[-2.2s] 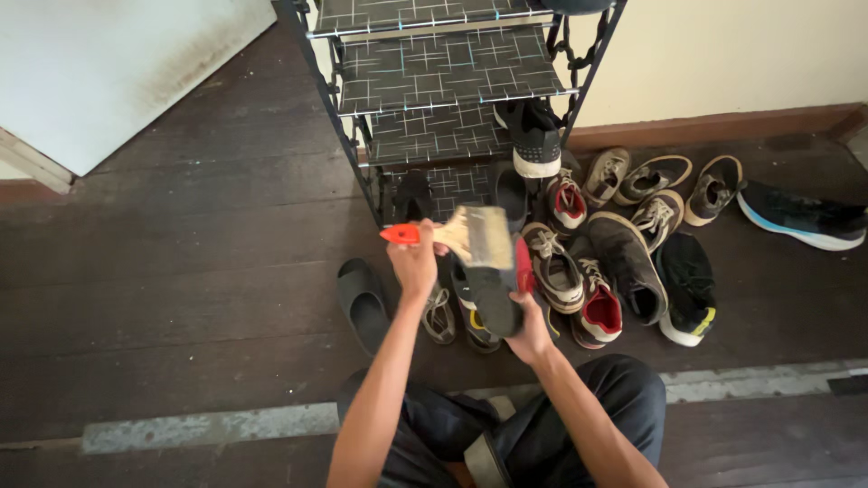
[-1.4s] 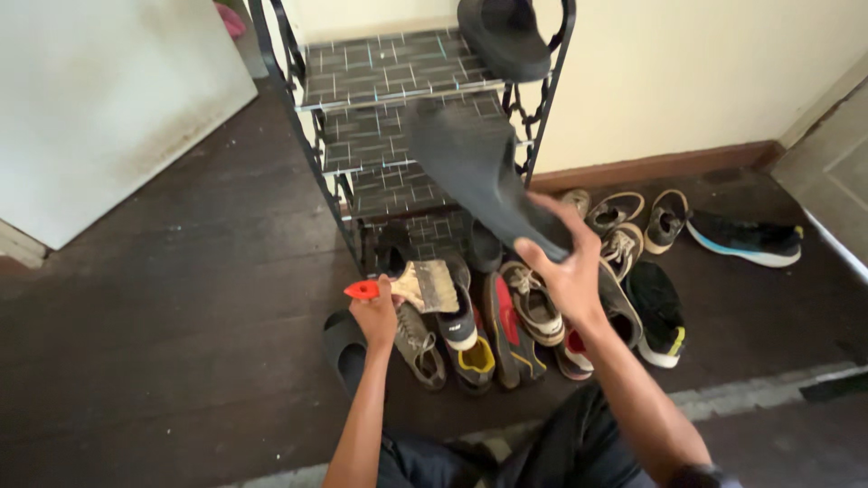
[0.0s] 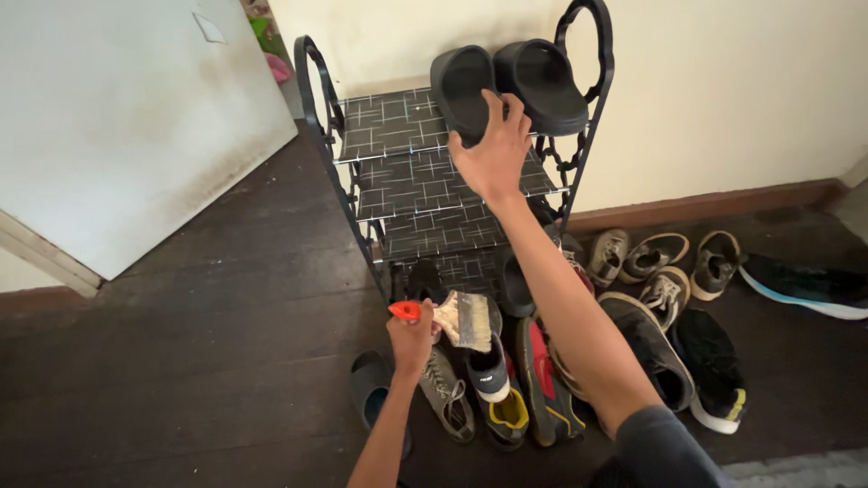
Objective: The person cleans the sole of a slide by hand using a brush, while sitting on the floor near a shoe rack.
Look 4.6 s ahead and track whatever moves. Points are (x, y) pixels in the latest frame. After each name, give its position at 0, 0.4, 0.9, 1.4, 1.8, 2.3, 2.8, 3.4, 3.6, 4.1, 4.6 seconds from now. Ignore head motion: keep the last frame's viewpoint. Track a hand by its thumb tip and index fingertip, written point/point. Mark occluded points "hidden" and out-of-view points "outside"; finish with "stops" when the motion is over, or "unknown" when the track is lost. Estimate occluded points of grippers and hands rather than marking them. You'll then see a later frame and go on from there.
paintbrush with red-tipped handle: (448, 317) (450, 316) (435, 318) (437, 332) (411, 344) (333, 378) (295, 401) (293, 426) (330, 415) (366, 399) (374, 361)
thick black slide sandal: (465, 92) (455, 103) (478, 130) stops
dark grey slide sandal: (372, 393) (372, 393) (372, 393) (372, 393) (372, 393) (372, 393) (372, 393) (374, 382) (388, 350) (407, 338) (381, 342)
left hand: (429, 303)/(433, 309) (432, 299)/(437, 308) (413, 305)/(420, 311) (413, 326)/(422, 327) (388, 343)/(396, 340) (311, 388)/(316, 382) (269, 416)/(277, 407) (266, 438)/(277, 432) (304, 418)/(313, 420) (337, 377)/(354, 379) (383, 360)/(368, 355)
right hand: (458, 139)/(487, 95) (468, 151)/(497, 113) (490, 175)/(525, 138) (527, 301)/(540, 283) (505, 338)/(514, 321) (449, 371)/(452, 349) (393, 414)/(408, 399) (404, 372)/(410, 374) (425, 346)/(430, 346) (444, 340)/(438, 338) (416, 345)/(423, 344)

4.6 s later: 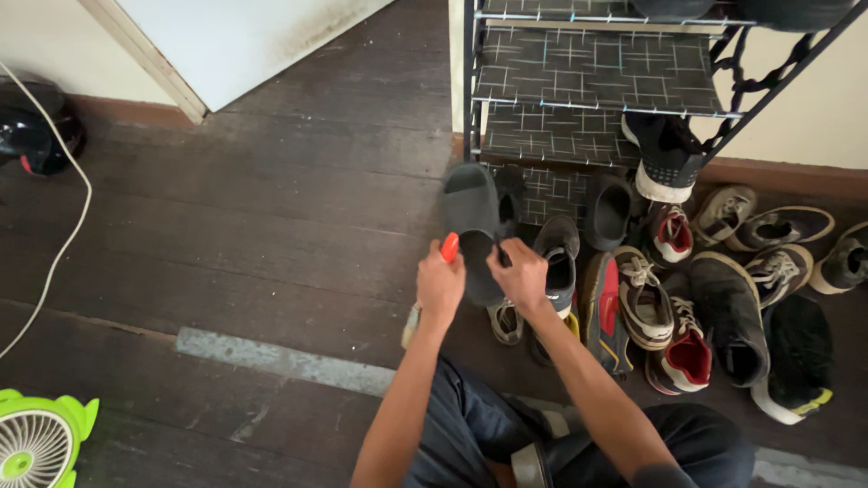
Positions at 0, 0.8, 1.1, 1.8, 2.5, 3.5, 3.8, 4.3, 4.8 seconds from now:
paintbrush with red-tipped handle: (449, 251) (470, 316) (480, 319) (492, 328) (501, 321) (514, 340) (538, 363) (645, 313) (806, 391)
dark grey slide sandal: (473, 228) (469, 223) (475, 227) (512, 237) (524, 225) (521, 244) (589, 267) (755, 230) outside
dark grey slide sandal: (608, 211) (608, 211) (608, 211) (608, 211) (608, 211) (606, 235) (635, 266) outside outside
left hand: (458, 252)/(444, 243) (446, 247)/(462, 245) (449, 258)/(461, 250) (492, 257)/(490, 258) (503, 250)/(504, 256) (497, 254)/(512, 252) (556, 274)/(565, 279) (701, 242)/(683, 233) outside
right hand: (495, 247)/(502, 248) (476, 258)/(493, 241) (485, 257)/(495, 252) (565, 262)/(576, 256) (589, 234)/(631, 223) (654, 254)/(611, 251) (679, 293)/(646, 287) outside outside

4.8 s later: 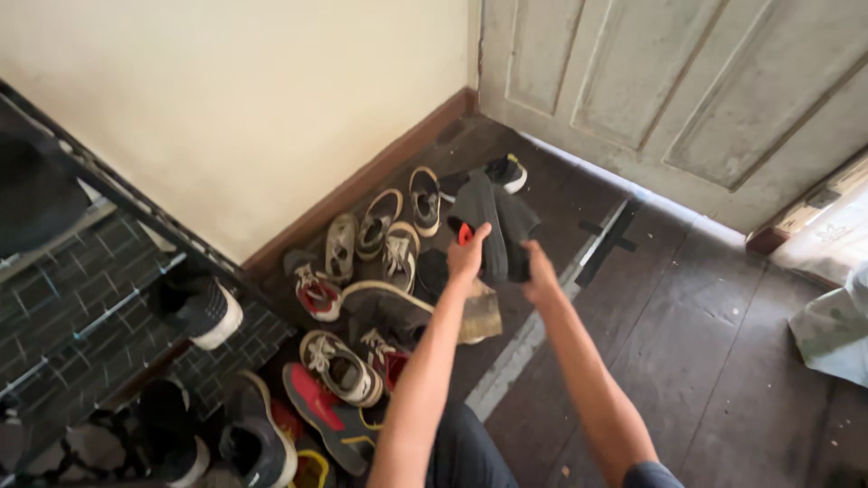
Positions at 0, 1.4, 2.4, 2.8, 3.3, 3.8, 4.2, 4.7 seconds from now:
paintbrush with red-tipped handle: (477, 304) (456, 304) (470, 312) (458, 306) (459, 319) (473, 335) (441, 307) (469, 316)
dark grey slide sandal: (477, 224) (431, 230) (468, 227) (447, 213) (470, 234) (483, 253) (424, 225) (471, 231)
dark grey slide sandal: (514, 230) (546, 225) (502, 227) (535, 227) (502, 224) (516, 222) (503, 249) (510, 235)
left hand: (487, 229)/(470, 237) (440, 225)/(435, 245) (472, 226)/(463, 251) (455, 226)/(436, 238) (480, 243)/(460, 261) (490, 251)/(477, 275) (435, 226)/(428, 249) (481, 233)/(461, 254)
right hand: (523, 246)/(511, 249) (542, 235)/(536, 236) (513, 251)/(511, 246) (526, 243)/(520, 238) (503, 243)/(496, 244) (521, 246)/(514, 244) (553, 271)/(538, 271) (522, 250)/(510, 253)

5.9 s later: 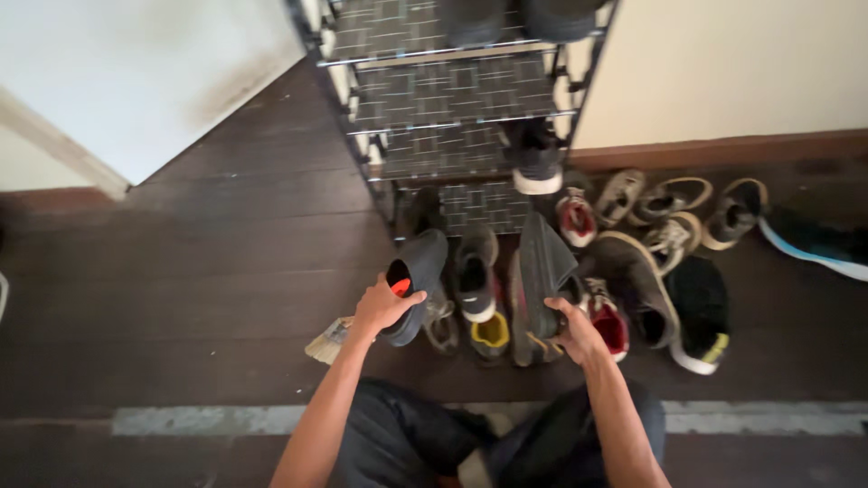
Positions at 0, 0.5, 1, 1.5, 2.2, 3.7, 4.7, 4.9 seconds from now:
paintbrush with red-tipped handle: (339, 333) (341, 359) (375, 288) (438, 223) (507, 256) (515, 262) (503, 261) (468, 233)
dark grey slide sandal: (414, 282) (388, 299) (382, 304) stops
dark grey slide sandal: (545, 271) (510, 262) (488, 265) (501, 252) (557, 239) (549, 261) (545, 249) (535, 267)
left hand: (425, 295)/(386, 278) (405, 317)/(363, 300) (383, 279)/(376, 282) (435, 241)/(432, 229) (495, 250)/(501, 247) (507, 257)/(507, 248) (490, 253)/(496, 252) (459, 232)/(461, 231)
right hand: (551, 301)/(544, 300) (510, 293)/(505, 291) (502, 292)/(493, 291) (508, 298)/(520, 274) (550, 284)/(563, 269) (548, 291)/(543, 288) (561, 290)/(542, 286) (568, 296)/(533, 291)

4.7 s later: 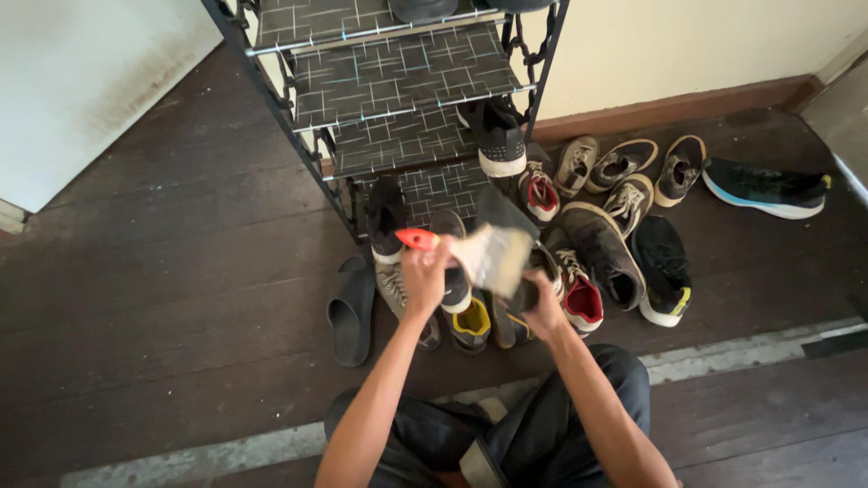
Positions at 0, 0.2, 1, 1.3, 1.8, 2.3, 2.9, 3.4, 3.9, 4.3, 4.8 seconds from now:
paintbrush with red-tipped handle: (471, 252) (430, 227) (463, 262) (488, 269) (515, 287) (507, 275) (465, 247) (490, 262) (449, 236) (467, 248) (437, 264)
dark grey slide sandal: (509, 233) (501, 253) (527, 232) (519, 234) (521, 228) (526, 225) (526, 238) (499, 231) (496, 253) (484, 253) (492, 240)
left hand: (456, 246)/(462, 243) (421, 228)/(423, 225) (452, 261)/(450, 255) (496, 259)/(495, 241) (524, 296)/(537, 253) (520, 281)/(520, 258) (477, 246)/(472, 250) (474, 260)/(483, 255) (450, 238)/(450, 228) (465, 256)/(458, 244) (431, 259)/(435, 261)
right hand: (529, 272)/(509, 270) (537, 278)/(502, 277) (564, 256)/(526, 246) (557, 254)/(524, 245) (554, 253)/(525, 251) (552, 255)/(524, 252) (554, 262)/(527, 254) (539, 267)/(511, 256) (526, 264)/(493, 265) (515, 265)/(487, 268) (521, 259)/(495, 259)

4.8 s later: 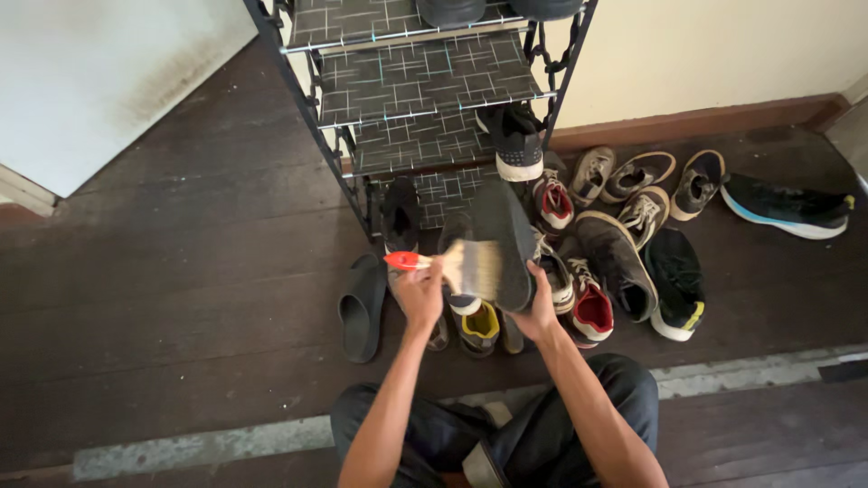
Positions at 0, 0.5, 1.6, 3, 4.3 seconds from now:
paintbrush with red-tipped handle: (449, 266) (450, 241) (414, 233) (439, 225) (422, 226)
dark grey slide sandal: (505, 244) (499, 257) (489, 256) (492, 267) (483, 264)
left hand: (443, 261)/(448, 263) (436, 237)/(442, 234) (410, 233)/(407, 228) (424, 225)/(427, 219) (423, 231)/(417, 222)
right hand: (533, 264)/(507, 263) (522, 270)/(500, 267) (515, 285)/(499, 281) (510, 279)/(496, 277) (509, 279)/(487, 281)

